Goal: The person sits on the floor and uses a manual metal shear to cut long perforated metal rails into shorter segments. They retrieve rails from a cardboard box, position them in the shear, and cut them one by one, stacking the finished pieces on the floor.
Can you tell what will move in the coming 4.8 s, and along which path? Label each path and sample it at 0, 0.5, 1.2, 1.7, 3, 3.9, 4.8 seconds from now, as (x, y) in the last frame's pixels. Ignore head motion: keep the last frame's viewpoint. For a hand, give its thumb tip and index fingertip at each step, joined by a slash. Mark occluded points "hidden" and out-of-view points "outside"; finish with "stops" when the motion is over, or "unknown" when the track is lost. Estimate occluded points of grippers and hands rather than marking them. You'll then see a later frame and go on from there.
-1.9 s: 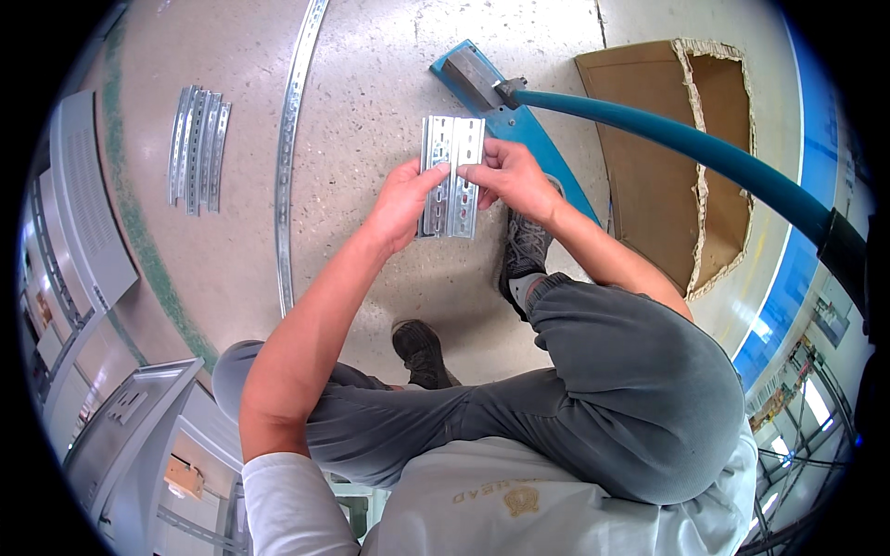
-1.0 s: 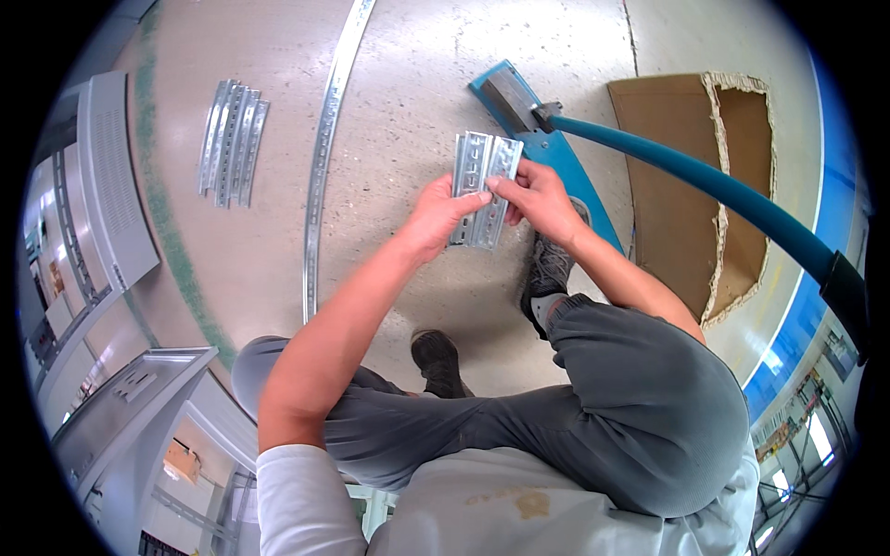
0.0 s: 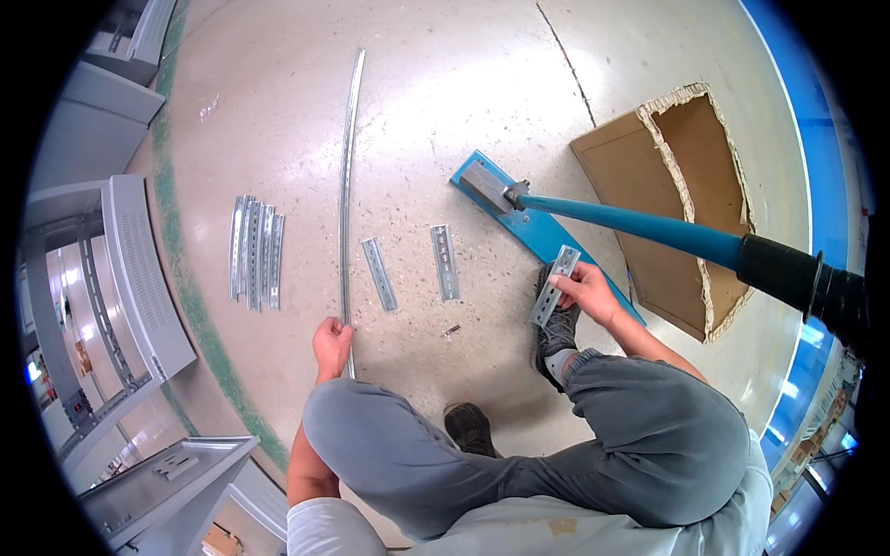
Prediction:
short perforated metal rail: (555, 285) (564, 253) (581, 219) (661, 229) (577, 219) (518, 167) (521, 159)
long perforated metal rail: (345, 243) (369, 271) (434, 335) (416, 340) (386, 324) (406, 288) (419, 269)
blue manual metal shear with lever: (654, 228) (654, 228) (654, 228) (654, 228) (628, 270) stops
torn cardboard box: (667, 208) (667, 208) (673, 218) (713, 208) (716, 215) stops
left hand: (347, 327)/(339, 336) (372, 411)/(369, 421) (362, 467)/(362, 478) (344, 471)/(345, 482) (339, 397)/(326, 399) (363, 362)/(345, 368) (363, 361)/(343, 369)
right hand: (553, 278)/(553, 280) (569, 238)/(567, 238) (589, 207)/(586, 206) (668, 204)/(672, 200) (604, 210)/(597, 249) (531, 148)/(538, 143) (528, 145)/(541, 128)

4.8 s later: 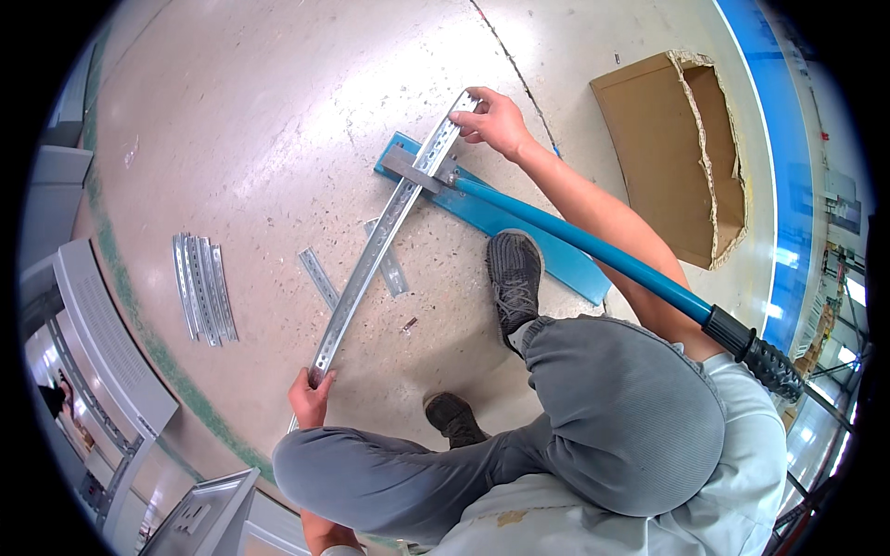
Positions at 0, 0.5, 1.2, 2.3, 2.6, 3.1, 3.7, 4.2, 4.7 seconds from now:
blue manual metal shear with lever: (584, 242) (584, 242) (584, 242) (584, 242) (584, 242) (584, 242) (584, 242) (571, 240) (536, 228)
right hand: (451, 116)/(464, 95) (452, 116)/(465, 94) (713, 291)/(629, 226) (575, 167)/(565, 141) (456, 108)/(472, 90) (454, 111)/(466, 93) (578, 152)/(557, 133) (664, 325)/(634, 271) (631, 322)/(612, 293)

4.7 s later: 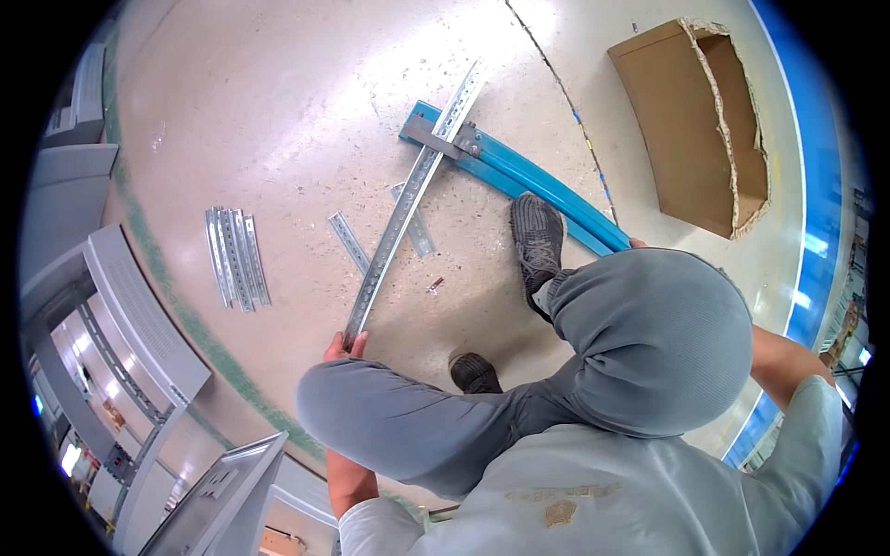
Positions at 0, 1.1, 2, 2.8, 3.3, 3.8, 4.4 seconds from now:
short perforated metal rail: (460, 100) (460, 100) (460, 100) (502, 79) (508, 78) (495, 68) (511, 80)
long perforated metal rail: (392, 236) (384, 240) (381, 247) (379, 278) (375, 280) (369, 287) (381, 262)
blue manual metal shear with lever: (553, 190) (539, 180) (601, 188) stops
left hand: (363, 336)/(351, 345) (352, 353)/(348, 357) (351, 327)/(345, 322) (369, 342)/(352, 355) (368, 339)/(352, 350) (363, 338)/(348, 349) (374, 314)/(356, 326)
right hand: (645, 284)/(628, 256) (585, 241)/(596, 203) (701, 174)/(630, 147) (495, 60)/(490, 69) (507, 64)/(529, 31) (488, 71)/(504, 52) (499, 57)/(495, 64)

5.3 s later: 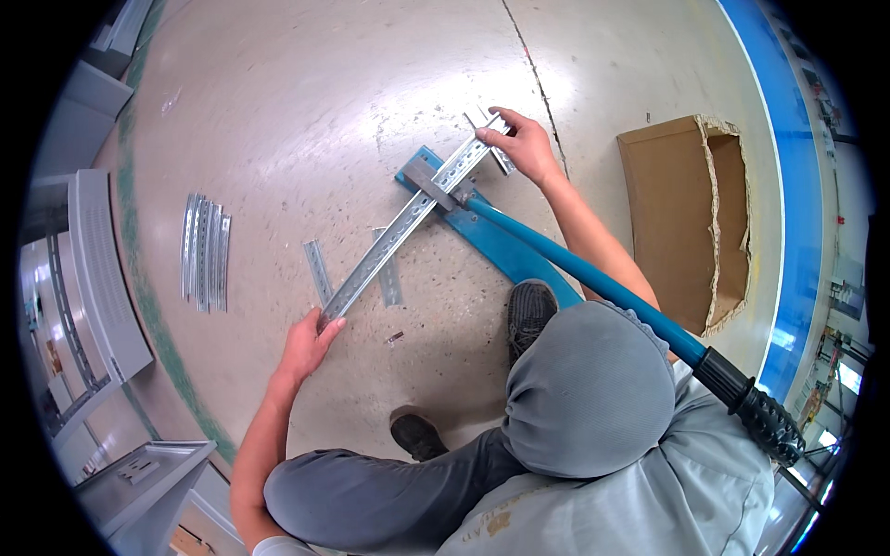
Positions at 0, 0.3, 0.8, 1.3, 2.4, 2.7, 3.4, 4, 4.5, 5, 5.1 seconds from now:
short perforated metal rail: (470, 150) (467, 153) (466, 154) (466, 155) (473, 154) (473, 154) (473, 154) (473, 154) (473, 154) (526, 140) (538, 134)
long perforated metal rail: (369, 267) (371, 266) (372, 265) (372, 265) (372, 271) (374, 266) (361, 264) (366, 268) (357, 279) stops
blue manual metal shear with lever: (587, 274) (587, 274) (587, 274) (587, 274) (569, 269) (550, 263) (511, 256) (531, 257) (575, 255) stops
short perforated metal rail: hidden hidden hidden hidden hidden hidden hidden (469, 144) (469, 144) (495, 146) (504, 145)
left hand: (342, 322)/(323, 329) (345, 322)/(326, 328) (351, 315)/(332, 320) (351, 314)/(332, 320) (357, 310)/(337, 319) (357, 310)/(337, 319) (344, 313)/(323, 313) (350, 320)/(328, 312) (351, 316)/(331, 308) (351, 323)/(330, 317) (349, 325)/(331, 318)
right hand: (478, 133)/(490, 113) (476, 143)/(490, 121) (477, 140)/(490, 117) (475, 139)/(491, 116) (704, 423)/(671, 353) (654, 398)/(649, 346) (569, 330)/(581, 298) (626, 367)/(627, 358) (559, 187)/(538, 217) (511, 124)/(511, 127) (519, 123)/(517, 127)

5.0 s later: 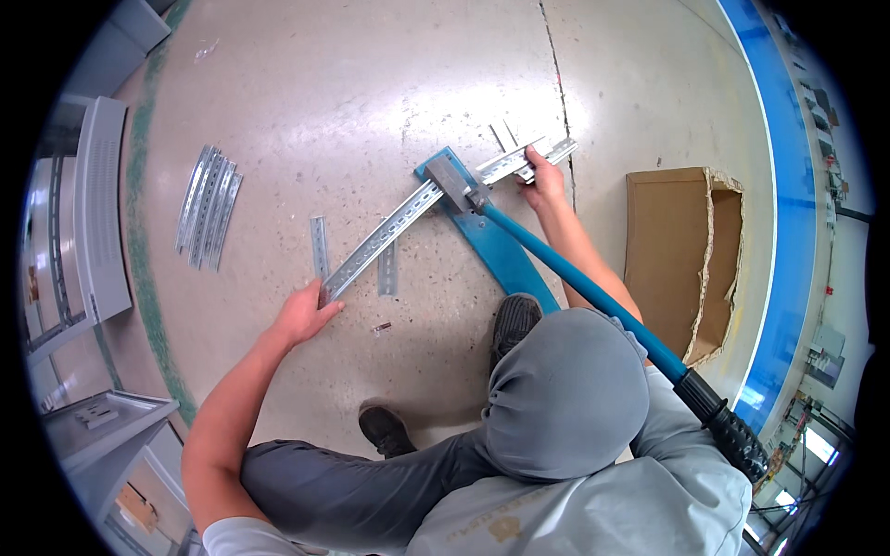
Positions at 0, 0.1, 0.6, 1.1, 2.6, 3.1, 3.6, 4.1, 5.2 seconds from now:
short perforated metal rail: (540, 161) (551, 158) (558, 171) (542, 176) (528, 179) (528, 179) (528, 162) (508, 165) (485, 161)
long perforated metal rail: (353, 267) (350, 271) (356, 267) (354, 268) (357, 273) (359, 274) (363, 259) (407, 222) (404, 223)
left hand: (339, 307)/(320, 298) (337, 308)/(319, 299) (335, 306)/(320, 293) (334, 306)/(320, 292) (343, 312)/(330, 303) (347, 311)/(329, 303) (344, 294)/(331, 284) (404, 245)/(388, 231) (404, 245)/(386, 232)
right hand: (527, 143)/(527, 146) (535, 144)/(532, 147) (554, 154)/(542, 165) (559, 155)/(529, 171) (539, 161)/(515, 175) (539, 159)/(514, 174) (539, 152)/(517, 159) (515, 152)/(515, 157) (502, 151)/(514, 137)

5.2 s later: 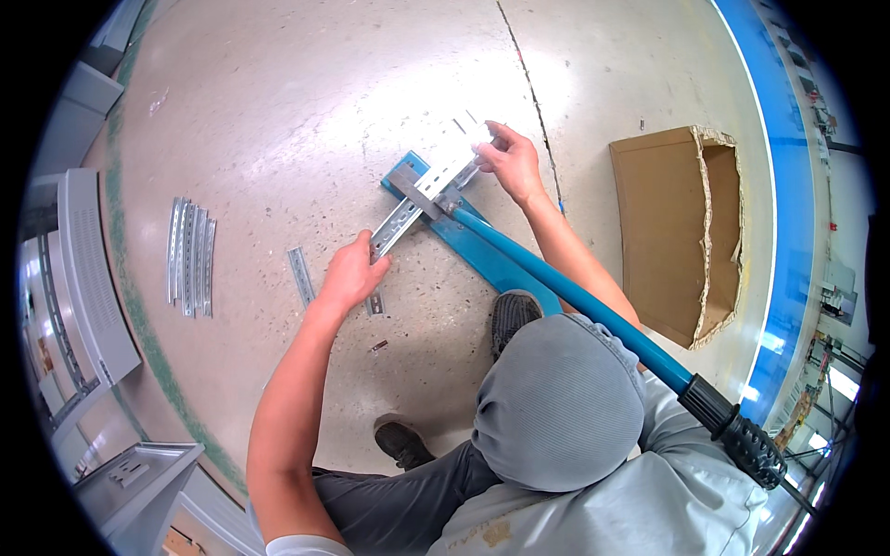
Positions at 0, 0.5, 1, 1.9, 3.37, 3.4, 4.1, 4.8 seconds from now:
long perforated metal rail: (385, 236) (385, 234) (386, 235) (391, 234) (385, 231) (384, 232) (381, 236) (334, 294)
blue manual metal shear with lever: (573, 292) (573, 292) (573, 292) (541, 274) (514, 264) (514, 264) (516, 264) (578, 271)
left hand: (388, 259)/(369, 248) (398, 245)/(372, 246) (400, 244)/(373, 246) (404, 241)/(382, 241) (398, 244)/(370, 249) (397, 243)/(370, 248) (399, 248)/(371, 246) (378, 263)/(359, 258)
right hand: (473, 143)/(485, 125) (475, 145)/(487, 126) (472, 147)/(490, 125) (651, 387)/(619, 343) (589, 365)/(586, 327) (588, 365)/(585, 326) (559, 327)/(557, 306) (479, 155)/(471, 175)

